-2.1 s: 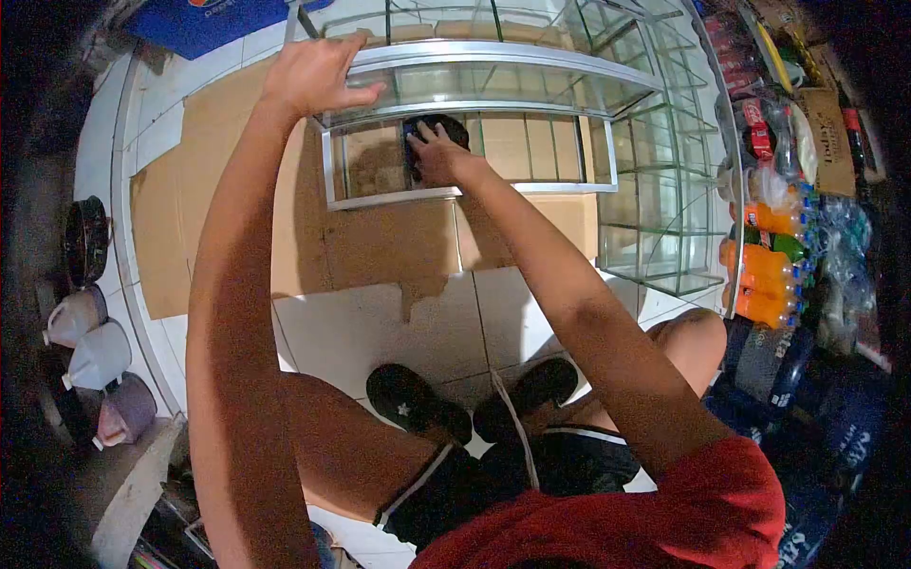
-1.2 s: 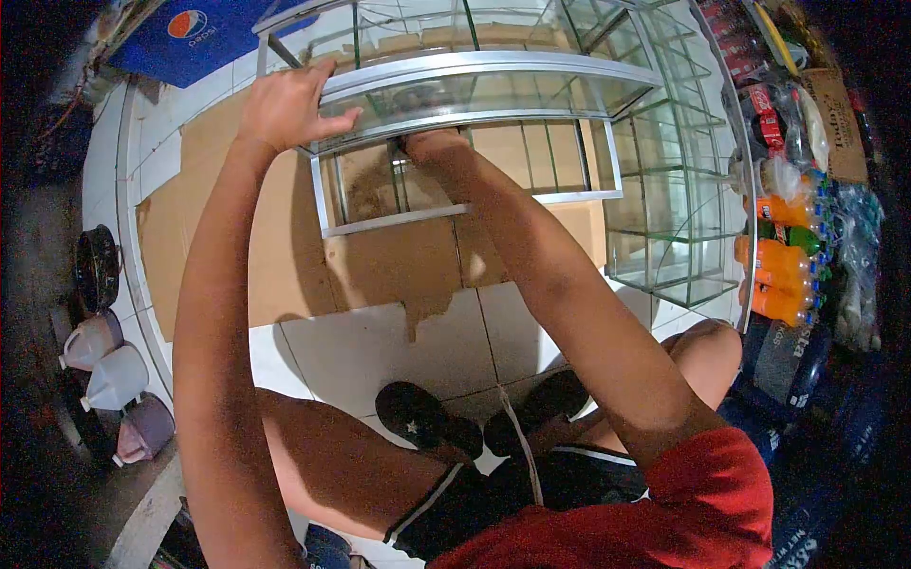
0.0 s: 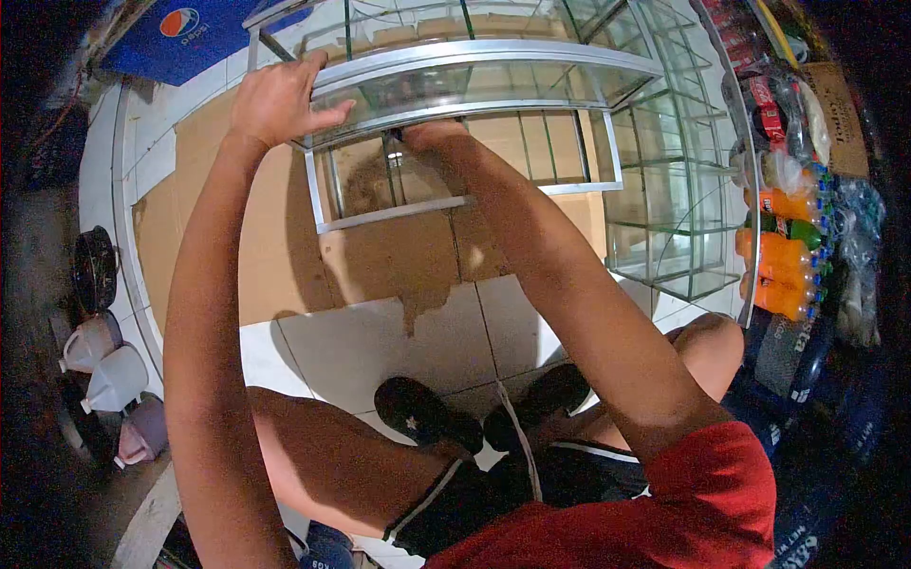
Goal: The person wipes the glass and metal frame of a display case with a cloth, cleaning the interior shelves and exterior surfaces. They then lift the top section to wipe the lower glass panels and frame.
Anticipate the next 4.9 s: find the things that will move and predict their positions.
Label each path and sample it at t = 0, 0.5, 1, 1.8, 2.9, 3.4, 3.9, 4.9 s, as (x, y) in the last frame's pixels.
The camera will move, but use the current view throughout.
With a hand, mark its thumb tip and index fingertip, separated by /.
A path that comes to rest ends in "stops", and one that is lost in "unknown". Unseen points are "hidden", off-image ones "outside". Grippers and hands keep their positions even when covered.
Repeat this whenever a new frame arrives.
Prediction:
dark navy cloth: (413, 97) (421, 94) (411, 97) (422, 94) (417, 95) (413, 119) (411, 106) (415, 138)
right hand: (399, 108)/(399, 99) (396, 108)/(394, 97) (397, 99)/(394, 86) (409, 106)/(406, 77) (384, 115)/(375, 89) (410, 112)/(390, 101) (442, 82)/(410, 66) (409, 129)/(413, 105)

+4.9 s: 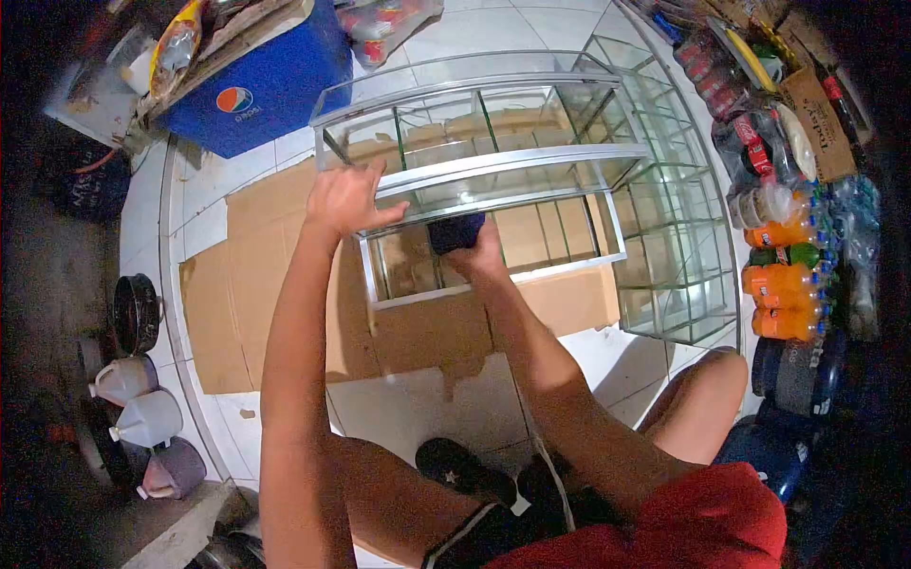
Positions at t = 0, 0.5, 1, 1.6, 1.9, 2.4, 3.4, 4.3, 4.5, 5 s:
dark navy cloth: (455, 232) (442, 246) (447, 272) (480, 224) (468, 265) (454, 252) (440, 230) (451, 273) (458, 276) (534, 288)
right hand: (450, 224)/(452, 203) (435, 245)/(434, 242) (446, 284)/(451, 277) (475, 255)/(475, 250) (463, 259)/(464, 254) (470, 265)/(451, 260) (448, 235)/(442, 217) (445, 286)/(448, 285) (438, 278)/(440, 281) (559, 268)/(548, 273)

